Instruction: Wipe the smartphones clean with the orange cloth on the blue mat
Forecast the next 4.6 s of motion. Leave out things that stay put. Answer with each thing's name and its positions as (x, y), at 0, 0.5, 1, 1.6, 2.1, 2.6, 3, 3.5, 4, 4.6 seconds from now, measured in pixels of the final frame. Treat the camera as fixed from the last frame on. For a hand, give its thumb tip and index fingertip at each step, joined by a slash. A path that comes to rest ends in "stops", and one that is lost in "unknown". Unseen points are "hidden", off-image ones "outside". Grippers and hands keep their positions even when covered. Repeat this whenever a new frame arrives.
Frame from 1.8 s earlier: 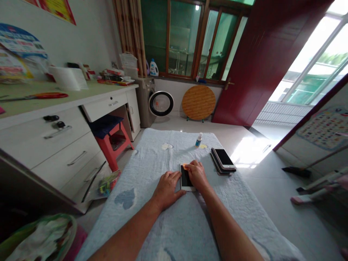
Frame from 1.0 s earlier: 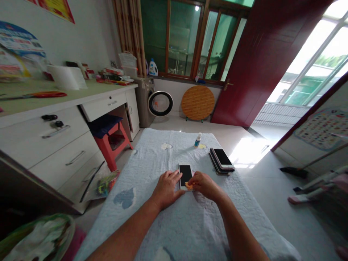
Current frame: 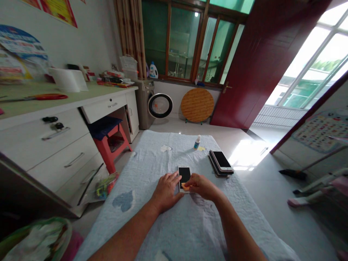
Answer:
orange cloth: (185, 187) (189, 166) (180, 165) (187, 164) (192, 174) (196, 191) (193, 184) (189, 166) (179, 165) (178, 171)
right hand: (191, 188)/(185, 191) (192, 165)/(189, 164) (180, 164)/(179, 165) (187, 164)/(187, 165) (192, 174)/(191, 177) (197, 192)/(195, 193) (194, 184)/(193, 185) (190, 166)/(190, 165) (180, 165)/(178, 165) (181, 172)/(178, 174)

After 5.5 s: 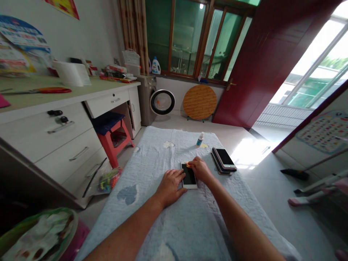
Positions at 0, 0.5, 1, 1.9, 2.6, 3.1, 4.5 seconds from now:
orange cloth: (189, 165) (187, 174) (191, 178) hidden (178, 163) hidden (192, 187)
right hand: (191, 165)/(187, 166) (190, 175)/(185, 178) (196, 179)/(189, 181) (178, 170)/(178, 170) (179, 162)/(177, 164) (182, 174)/(181, 177) (195, 186)/(192, 189)

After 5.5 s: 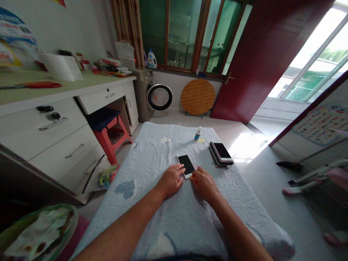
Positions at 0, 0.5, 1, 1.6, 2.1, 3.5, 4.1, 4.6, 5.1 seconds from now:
orange cloth: (192, 178) (191, 179) (193, 172) (184, 176) (201, 182) (178, 155) (192, 156) (199, 176) (198, 172)
left hand: (181, 178)/(186, 170) (180, 179)/(187, 171) (187, 182)/(187, 172) (186, 180)/(186, 172) (186, 182)/(187, 172) (186, 181)/(187, 172) (187, 182)/(187, 172) stops
right hand: (194, 178)/(193, 180) (193, 179)/(192, 180) (196, 174)/(194, 177) (186, 179)/(183, 183) (199, 174)/(197, 177) (178, 155)/(177, 156) (192, 156)/(192, 158) (195, 166)/(194, 167) (194, 164)/(191, 165)

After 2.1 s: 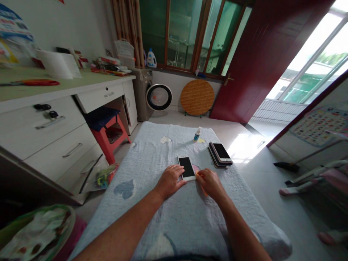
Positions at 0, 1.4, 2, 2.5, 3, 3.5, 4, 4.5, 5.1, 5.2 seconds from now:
white smartphone: (186, 168) (187, 170) (187, 168) (187, 168) (185, 166) (177, 166) (184, 169) stops
orange cloth: (200, 182) (177, 156) (191, 156) (198, 176) (198, 173) (190, 175) (191, 167) (184, 164) (185, 166) (185, 163)
left hand: (186, 182)/(186, 172) (185, 182)/(186, 172) (186, 182)/(187, 172) (188, 181)/(186, 171) (189, 182)/(184, 164) (181, 176)/(177, 159) (185, 184)/(181, 165) stops
right hand: (198, 174)/(197, 177) (177, 155)/(177, 156) (191, 156)/(191, 158) (194, 166)/(193, 168) (194, 164)/(191, 165) (186, 169)/(183, 167) (189, 163)/(190, 163) (185, 167)/(182, 168) (186, 168)/(184, 170) (186, 165)/(183, 167)

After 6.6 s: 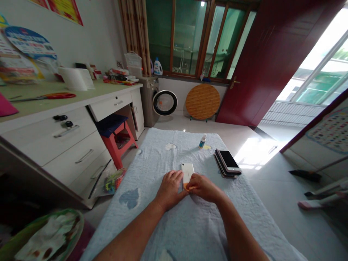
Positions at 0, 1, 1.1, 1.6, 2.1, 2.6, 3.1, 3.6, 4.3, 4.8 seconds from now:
orange cloth: (186, 186) (181, 166) (181, 166) (193, 164) (183, 162) (187, 161) (194, 164) (198, 183) (195, 167) (191, 162)
right hand: (189, 189)/(188, 195) (183, 169)/(180, 170) (182, 168)/(179, 169) (194, 164)/(192, 168) (185, 162)/(182, 163) (188, 161)/(188, 162) (194, 165)/(195, 170) (198, 185)/(198, 190) (195, 167)/(194, 171) (194, 162)/(191, 164)

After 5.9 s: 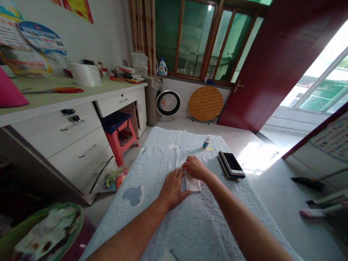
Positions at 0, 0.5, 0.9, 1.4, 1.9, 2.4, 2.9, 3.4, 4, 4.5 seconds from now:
orange cloth: (184, 169) (184, 166) (187, 167) (190, 170) (191, 183) (192, 165) (185, 167) (197, 164) (194, 186) (190, 163)
left hand: (191, 192)/(186, 175) (189, 190)/(183, 165) (188, 189)/(182, 165) (190, 191)/(187, 173) (192, 190)/(187, 173) (192, 192)/(189, 175) stops
right hand: (185, 168)/(182, 170) (186, 165)/(183, 167) (186, 186)/(185, 185) (191, 172)/(188, 174) (193, 187)/(189, 189) (192, 167)/(190, 168) (186, 170)/(183, 171) (198, 166)/(194, 165) (199, 191)/(192, 192) (191, 166)/(190, 168)

